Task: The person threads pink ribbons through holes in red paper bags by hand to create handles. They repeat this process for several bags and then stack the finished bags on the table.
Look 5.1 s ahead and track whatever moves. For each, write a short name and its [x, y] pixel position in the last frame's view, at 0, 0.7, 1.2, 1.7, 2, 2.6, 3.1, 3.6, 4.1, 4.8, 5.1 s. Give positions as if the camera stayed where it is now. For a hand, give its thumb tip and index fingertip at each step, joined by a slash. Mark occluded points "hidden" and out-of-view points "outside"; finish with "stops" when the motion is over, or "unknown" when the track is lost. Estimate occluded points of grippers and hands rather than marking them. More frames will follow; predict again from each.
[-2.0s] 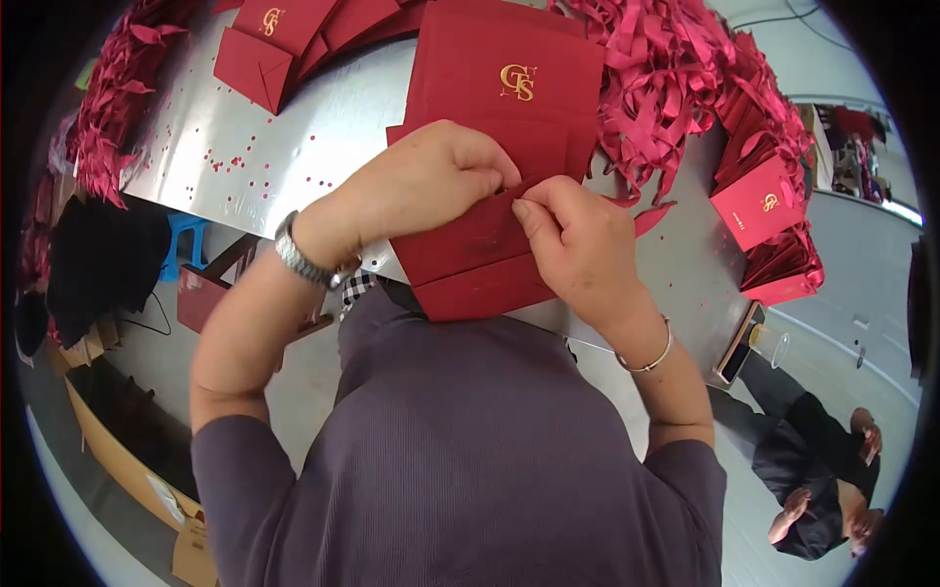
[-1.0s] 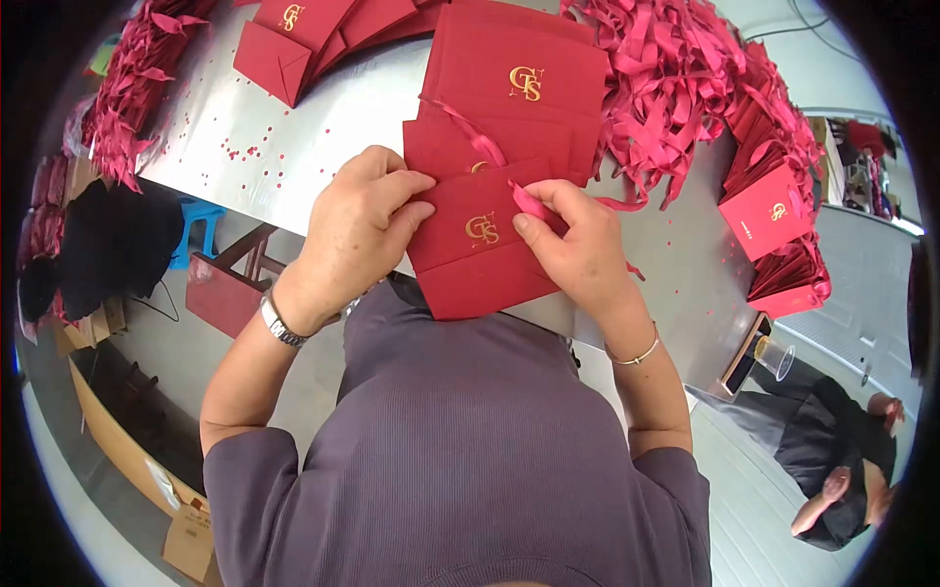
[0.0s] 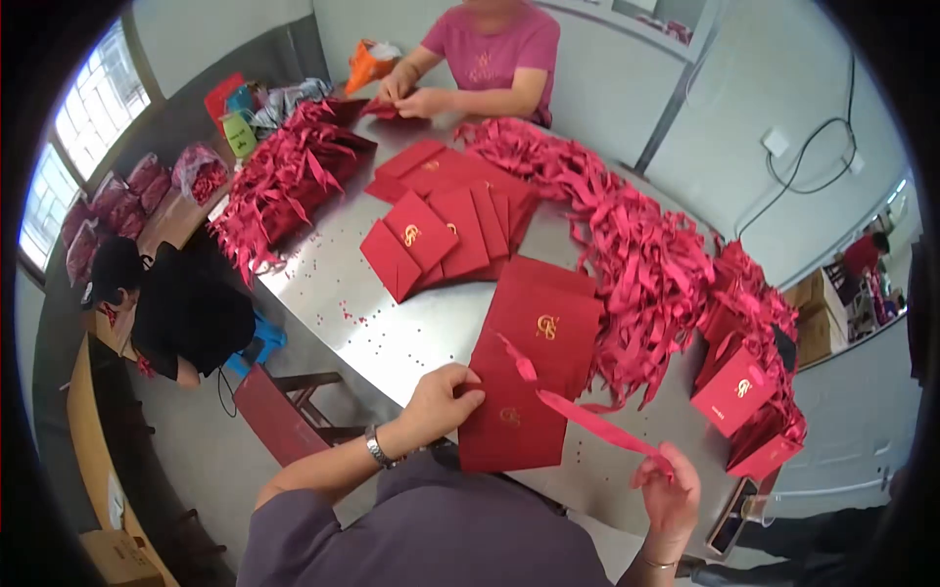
red paper bag with gold logo: [513, 418] [537, 421] [539, 418] [535, 414] [532, 416] [524, 418] stops
pink satin ribbon: [602, 429] [578, 436] [570, 397] stops
left hand: [479, 395]/[474, 387] [514, 395]/[512, 382] [502, 396]/[509, 382] [502, 392]/[506, 381] [503, 395]/[507, 381] [498, 392]/[502, 381] [500, 391]/[508, 381] [498, 389]/[504, 379] [497, 388]/[505, 379] [500, 397]/[515, 388] [504, 386]/[516, 388]
right hand: [657, 517]/[656, 453] [583, 438]/[578, 418] [524, 407]/[530, 419] [520, 399]/[533, 415] [520, 399]/[531, 414] [514, 398]/[527, 414] [517, 403]/[528, 410] [518, 405]/[529, 414] [516, 399]/[525, 410] [517, 404]/[528, 412] [514, 409]/[525, 419]

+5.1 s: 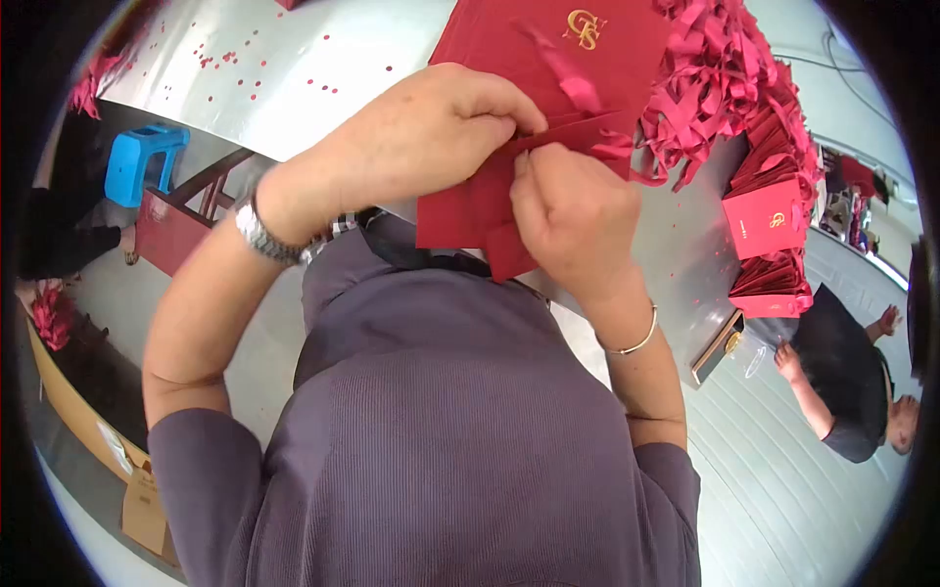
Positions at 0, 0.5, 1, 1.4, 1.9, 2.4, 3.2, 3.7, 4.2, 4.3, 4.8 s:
red paper bag with gold logo: [543, 195] [564, 201] [549, 193] [542, 189] [546, 191] [584, 201] [717, 146] [546, 146] [528, 161] [527, 160] [516, 161]
pink satin ribbon: [613, 150] [602, 164] [550, 237] [546, 143] [546, 143] [546, 143] [707, 24] hidden hidden hidden hidden
pink satin ribbon: [577, 88] [577, 88] [577, 88] [534, 71] [560, 60] [593, 67] [568, 43] [553, 31] stops
left hand: [507, 118]/[527, 124] [492, 144]/[495, 139] [491, 124]/[504, 124] [540, 17]/outside [544, 31]/[546, 29] [547, 146]/[567, 125] [437, 29]/outside [518, 98]/[534, 30] [521, 124]/[517, 80] [523, 120]/[519, 86] [524, 114]/[524, 91]
right hand: [521, 164]/[543, 185] [511, 198]/[539, 200] [535, 234]/[636, 169] [536, 240]/[614, 166] [541, 241]/[607, 168] [548, 245]/[634, 181] [664, 273]/[706, 244] [641, 176]/[641, 161] [586, 175]/[603, 168] [563, 152]/[578, 144] [569, 129]/[576, 115]

